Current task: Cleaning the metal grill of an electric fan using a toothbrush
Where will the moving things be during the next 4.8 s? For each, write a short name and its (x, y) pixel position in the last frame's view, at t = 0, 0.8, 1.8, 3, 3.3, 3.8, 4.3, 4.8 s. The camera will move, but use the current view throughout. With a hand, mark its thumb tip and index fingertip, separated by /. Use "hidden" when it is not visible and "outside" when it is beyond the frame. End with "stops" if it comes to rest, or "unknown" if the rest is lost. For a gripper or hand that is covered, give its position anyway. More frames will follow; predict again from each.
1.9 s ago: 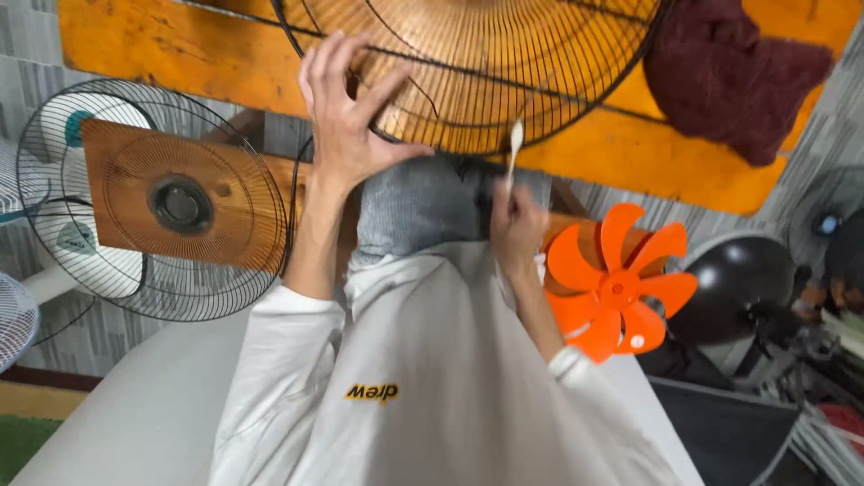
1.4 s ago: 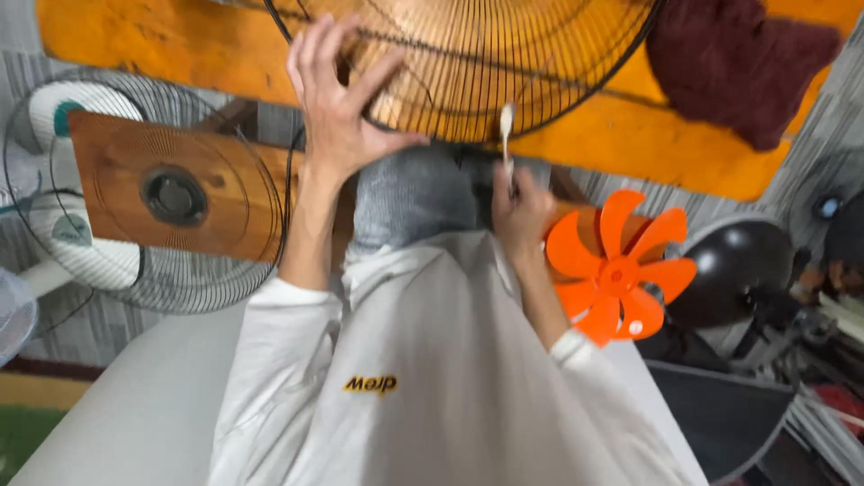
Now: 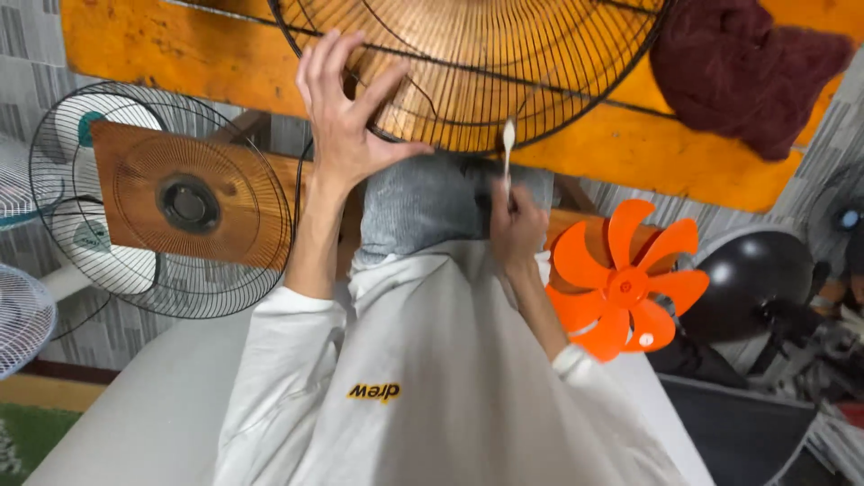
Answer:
white toothbrush: (508, 162) (726, 139) (505, 154) (521, 159) (534, 137) (552, 143) (537, 146) (494, 165)
black wire fan grill with open hub: (470, 57) (450, 43) (463, 57) (467, 69) (469, 68) (474, 63) (473, 64) (467, 66)
left hand: (436, 151)/(401, 60) (426, 156)/(406, 65) (420, 161)/(402, 65) (428, 155)/(405, 63) (428, 156)/(406, 66) (435, 145)/(407, 68) (432, 150)/(408, 71) (424, 153)/(406, 65)
right hand: (501, 186)/(510, 216) (709, 156)/(691, 207) (500, 185)/(509, 212) (528, 176)/(549, 201) (550, 136)/(587, 148) (573, 146)/(605, 154) (560, 151)/(588, 162) (509, 184)/(527, 202)

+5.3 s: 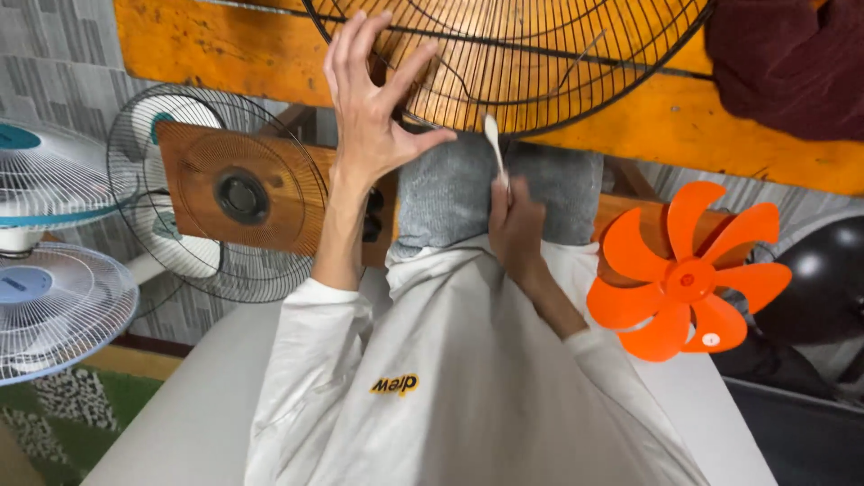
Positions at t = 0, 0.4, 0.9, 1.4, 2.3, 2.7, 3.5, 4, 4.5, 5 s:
white toothbrush: (498, 157) (506, 141) (531, 148) (564, 151) (560, 137) (546, 166) (841, 154) (707, 49) (777, 25) outside
black wire fan grill with open hub: (502, 49) (500, 50) (503, 45) (504, 41) (497, 42) (494, 29) (488, 12) outside outside outside
left hand: (455, 140)/(432, 42) (457, 142)/(429, 46) (458, 143)/(430, 50) (458, 142)/(430, 49) (455, 145)/(427, 51) (455, 144)/(429, 49) (449, 154)/(427, 53) outside outside (407, 55)/(352, 43)
right hand: (500, 185)/(504, 205) (507, 166)/(513, 178) (538, 175)/(548, 191) (574, 177)/(585, 199) (558, 165)/(556, 187) (559, 192)/(559, 213) (834, 184)/(824, 226) (674, 95)/(659, 69) (741, 68)/(687, 90) outside/(728, 28)

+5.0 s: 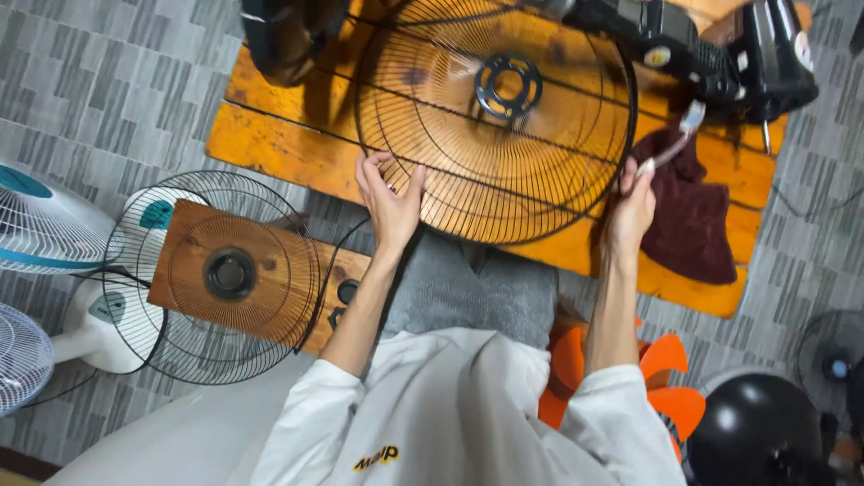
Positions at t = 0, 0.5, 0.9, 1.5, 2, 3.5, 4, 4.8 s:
white toothbrush: (671, 149) (667, 155) (556, 237) (539, 230) (531, 233) (552, 221) (666, 238) (563, 216)
black wire fan grill with open hub: (499, 105) (490, 140) (485, 147) (483, 150) (483, 150) (484, 144) stops
left hand: (425, 171)/(388, 158) (440, 201)/(406, 184) (460, 209)/(441, 165) (459, 206)/(442, 164) (460, 204)/(443, 163) (463, 206)/(443, 163) stops
right hand: (651, 169)/(624, 191) (647, 172)/(622, 162) (554, 256)/(556, 280) (516, 248)/(501, 271) (506, 253)/(499, 281) (529, 240)/(523, 273) (648, 257)/(633, 281) (539, 235)/(536, 264)

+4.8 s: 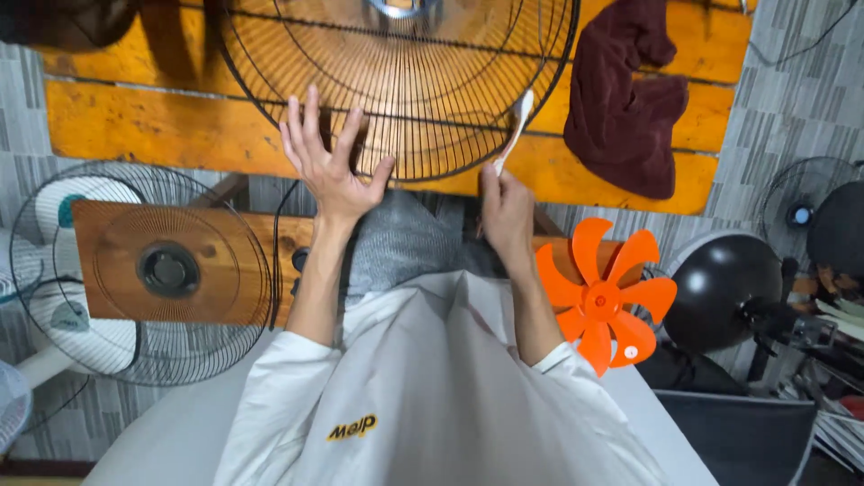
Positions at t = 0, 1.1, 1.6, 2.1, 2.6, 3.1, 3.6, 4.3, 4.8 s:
white toothbrush: (513, 139) (514, 138) (509, 133) (515, 140) (514, 139) (537, 156) (496, 157) (498, 145) (525, 185)
black wire fan grill with open hub: (398, 62) (399, 55) (398, 58) (396, 53) (397, 59) (402, 67) (405, 81) (402, 81) (414, 112)
left hand: (397, 158)/(361, 107) (398, 156)/(361, 106) (398, 156)/(359, 106) (394, 152)/(358, 105) (395, 152)/(357, 106) (394, 154)/(359, 105) (395, 153)/(361, 105) (395, 154)/(360, 103) outside
right hand: (489, 168)/(492, 200) (488, 168)/(482, 202) (487, 160)/(482, 197) (491, 169)/(488, 205) (497, 168)/(499, 205) (524, 188)/(522, 208) (492, 185)/(508, 203) (497, 184)/(513, 199) (522, 224)/(520, 222)

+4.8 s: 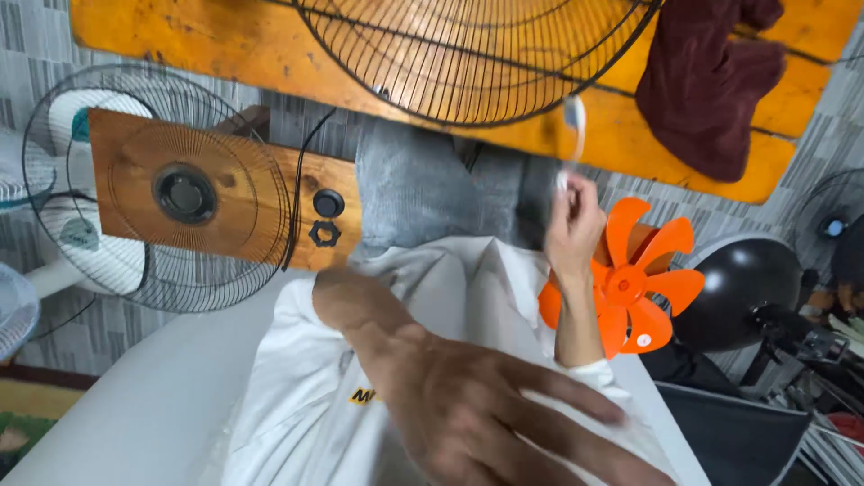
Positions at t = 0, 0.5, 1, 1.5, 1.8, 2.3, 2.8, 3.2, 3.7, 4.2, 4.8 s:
white toothbrush: (575, 151) (551, 117) (532, 112) (536, 112) (534, 104) (525, 111) (528, 111) (524, 126) (664, 124) (518, 129) (512, 125)
black wire fan grill with open hub: (473, 46) (473, 46) (456, 57) (452, 64) (452, 67) (453, 60) (454, 60) (458, 42) (459, 22) (463, 23) (468, 23)
left hand: outside (508, 239)/(509, 233) (510, 129)/(497, 50) (512, 123)/(495, 48) (511, 124)/(494, 47) (509, 121)/(494, 43) (511, 124)/(495, 46) (511, 124)/(497, 44) (507, 123)/(496, 47) (509, 124)/(494, 38) (512, 123)/(498, 34)
right hand: (564, 193)/(561, 191) (541, 176)/(540, 169) (524, 171)/(524, 178) (528, 170)/(528, 175) (529, 168)/(529, 173) (518, 169)/(518, 179) (523, 171)/(523, 176) (516, 176)/(517, 184) (646, 167)/(638, 182) (516, 181)/(514, 188) (503, 170)/(505, 180)

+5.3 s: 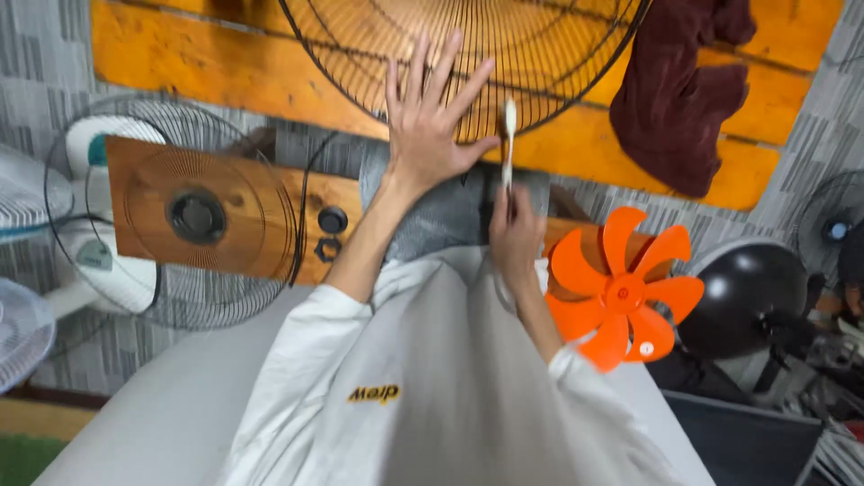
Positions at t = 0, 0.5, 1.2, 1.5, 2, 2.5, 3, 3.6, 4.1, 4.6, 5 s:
white toothbrush: (509, 151) (511, 147) (518, 130) (524, 143) (534, 140) (532, 139) (541, 144) (587, 164) (715, 129) (513, 135) (510, 157)
black wire fan grill with open hub: (462, 51) (461, 49) (463, 45) (462, 42) (459, 48) (459, 45) (459, 39) (454, 24) (455, 35) (463, 48) (468, 40)
left hand: (506, 139)/(490, 61) (508, 138)/(489, 60) (505, 140)/(489, 61) (508, 140)/(489, 61) (508, 137)/(488, 63) (502, 138)/(486, 63) (501, 138)/(488, 65) (490, 143)/(482, 66) (426, 144)/(414, 66) (430, 145)/(417, 64) (435, 140)/(419, 66)
right hand: (500, 186)/(503, 199) (502, 187)/(500, 198) (513, 181)/(514, 192) (517, 184)/(515, 197) (525, 181)/(527, 198) (526, 179)/(528, 188) (529, 183)/(528, 200) (581, 208)/(570, 213) (668, 176)/(656, 189) (500, 182)/(508, 202) (496, 201)/(502, 219)

